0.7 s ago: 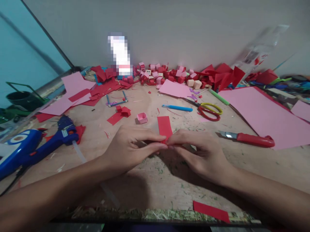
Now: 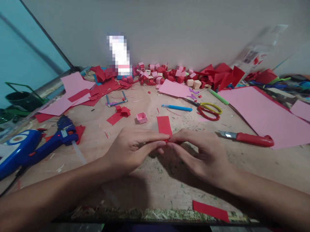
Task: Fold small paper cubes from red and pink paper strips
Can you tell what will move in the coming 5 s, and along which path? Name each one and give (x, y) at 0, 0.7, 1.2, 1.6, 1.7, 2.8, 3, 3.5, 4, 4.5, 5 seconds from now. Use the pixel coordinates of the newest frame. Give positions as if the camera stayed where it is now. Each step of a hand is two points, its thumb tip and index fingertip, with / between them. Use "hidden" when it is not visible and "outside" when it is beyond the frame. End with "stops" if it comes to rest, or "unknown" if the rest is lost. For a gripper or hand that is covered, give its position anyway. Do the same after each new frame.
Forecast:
small folded red paper strip: (166, 141) (166, 143) (165, 142) (164, 146) (164, 145) (161, 149) (162, 148) (162, 147) (163, 145) (163, 139) (165, 134)
left hand: (162, 144)/(170, 141) (165, 147)/(170, 144) (165, 146)/(165, 144) (165, 149)/(169, 148) (165, 148)/(168, 150) (162, 150)/(164, 154) (164, 151)/(164, 153) (162, 150)/(164, 153) (160, 147)/(162, 149) (158, 143)/(161, 144) (133, 126)/(152, 110)
right hand: (171, 145)/(168, 150) (171, 142)/(170, 148) (168, 146)/(160, 152) (165, 149)/(163, 158) (164, 149)/(164, 158) (161, 149)/(162, 155) (158, 152)/(164, 155) (159, 147)/(163, 153) (162, 142)/(163, 147) (164, 137)/(164, 139) (169, 128)/(168, 127)

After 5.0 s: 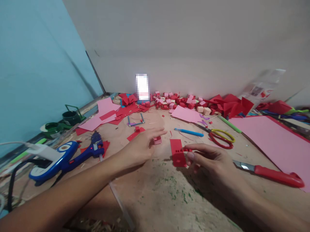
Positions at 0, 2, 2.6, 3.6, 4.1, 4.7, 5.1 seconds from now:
small pink paper box: (157, 140) (172, 170) stops
blue hot glue gun: (95, 146) (95, 149) (96, 139) (128, 143) (137, 158) stops
left hand: (151, 145)/(168, 133) (81, 161)/(89, 158) (85, 153)/(91, 139) (121, 157)/(128, 154) (144, 173)/(153, 167) (142, 174)/(147, 171) (142, 176)/(141, 178)
right hand: (184, 152)/(182, 150) (184, 156)/(184, 157) (184, 155)/(185, 156) (185, 153)/(183, 150) (181, 154)/(179, 155) stops

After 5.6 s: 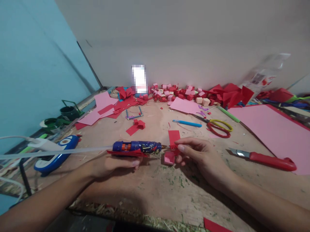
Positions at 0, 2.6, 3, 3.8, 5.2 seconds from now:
small folded red paper strip: (174, 148) (167, 152) (166, 153) (168, 155) (171, 160)
blue hot glue gun: (136, 148) hidden (116, 148) stops
right hand: (176, 145)/(175, 145) (176, 161)/(167, 158) (172, 160)/(165, 160) (174, 162)/(167, 164) (177, 171)/(175, 174)

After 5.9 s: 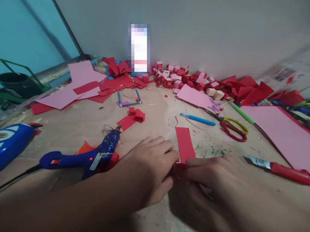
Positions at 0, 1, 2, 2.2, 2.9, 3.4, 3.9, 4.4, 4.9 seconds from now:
small folded red paper strip: (180, 169) (181, 170) (182, 168) (182, 170) (191, 162) (193, 162) (192, 164) (199, 161) (193, 158)
small pink paper box: (178, 171) (180, 171) (181, 172) (181, 173) (182, 172) (191, 169) (187, 169) (191, 169) (193, 175)
left hand: (173, 174)/(175, 170) (176, 176)/(176, 167) (178, 188)/(178, 170) (175, 186)/(180, 165) (181, 166)/(187, 176) (187, 164)/(194, 167) (186, 160)/(187, 167) (192, 158)/(189, 164) (169, 137)/(170, 132)
right hand: (189, 185)/(201, 200) (192, 177)/(183, 189) (195, 180)/(186, 193) (198, 176)/(183, 190) (192, 175)/(184, 169) (187, 176)/(178, 158) (184, 179)/(179, 135) (188, 166)/(184, 168) (191, 167)/(189, 170)

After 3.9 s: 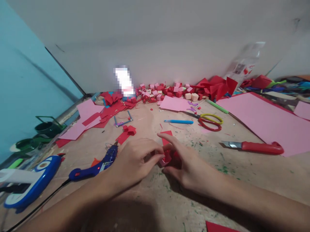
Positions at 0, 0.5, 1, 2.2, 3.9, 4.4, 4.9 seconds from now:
small folded red paper strip: (167, 157) (169, 153) (162, 151) (163, 153) (164, 155) (166, 149) (167, 146)
small pink paper box: (165, 161) (165, 160) (163, 163) (173, 164) (174, 164) (174, 160) (177, 157)
blue hot glue gun: (105, 162) (105, 162) hidden (120, 160) (124, 159) (93, 155) (91, 163)
left hand: (161, 155)/(163, 159) (162, 152)/(162, 156) (135, 141)/(138, 138) (115, 177)/(131, 167) (120, 174)/(129, 163) (83, 162)/(91, 149) (97, 153)/(105, 142)
right hand: (165, 170)/(156, 138) (162, 158)/(161, 161) (159, 157)/(162, 160) (164, 161)/(166, 159) (164, 163)/(166, 160) (166, 157)/(169, 155) (167, 151)/(169, 152)

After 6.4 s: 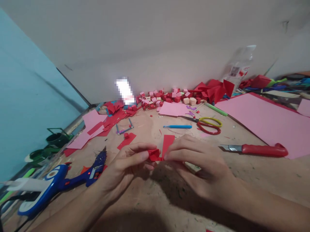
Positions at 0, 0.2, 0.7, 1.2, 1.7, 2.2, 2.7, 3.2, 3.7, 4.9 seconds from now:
small folded red paper strip: (161, 159) (162, 157) (163, 158) (162, 159) (166, 152) (164, 147) (162, 149) (154, 154) (155, 155) hidden
small pink paper box: (176, 160) (177, 159) (180, 157) (176, 156) (172, 152) (169, 150) (164, 157) (157, 157) (157, 158) (159, 162)
small red paper box: (153, 155) (155, 156) (158, 160) (158, 160) (155, 155) (154, 148) (153, 149) (152, 148) (151, 149) (151, 160)
left hand: (152, 154)/(154, 149) (155, 161)/(156, 150) (159, 168)/(159, 155) (161, 165)/(160, 155) (154, 156)/(149, 155) (152, 150)/(152, 155) (150, 151)/(151, 158) (151, 150)/(149, 149) (151, 154)/(147, 148) (156, 163)/(158, 158)
right hand: (174, 161)/(164, 168) (174, 160)/(164, 166) (172, 166)/(163, 168) (172, 166)/(161, 170) (169, 168)/(156, 168) (163, 165)/(154, 162) (159, 167)/(151, 164) (158, 169)/(162, 145) (157, 167)/(157, 152) (154, 176)/(152, 161)

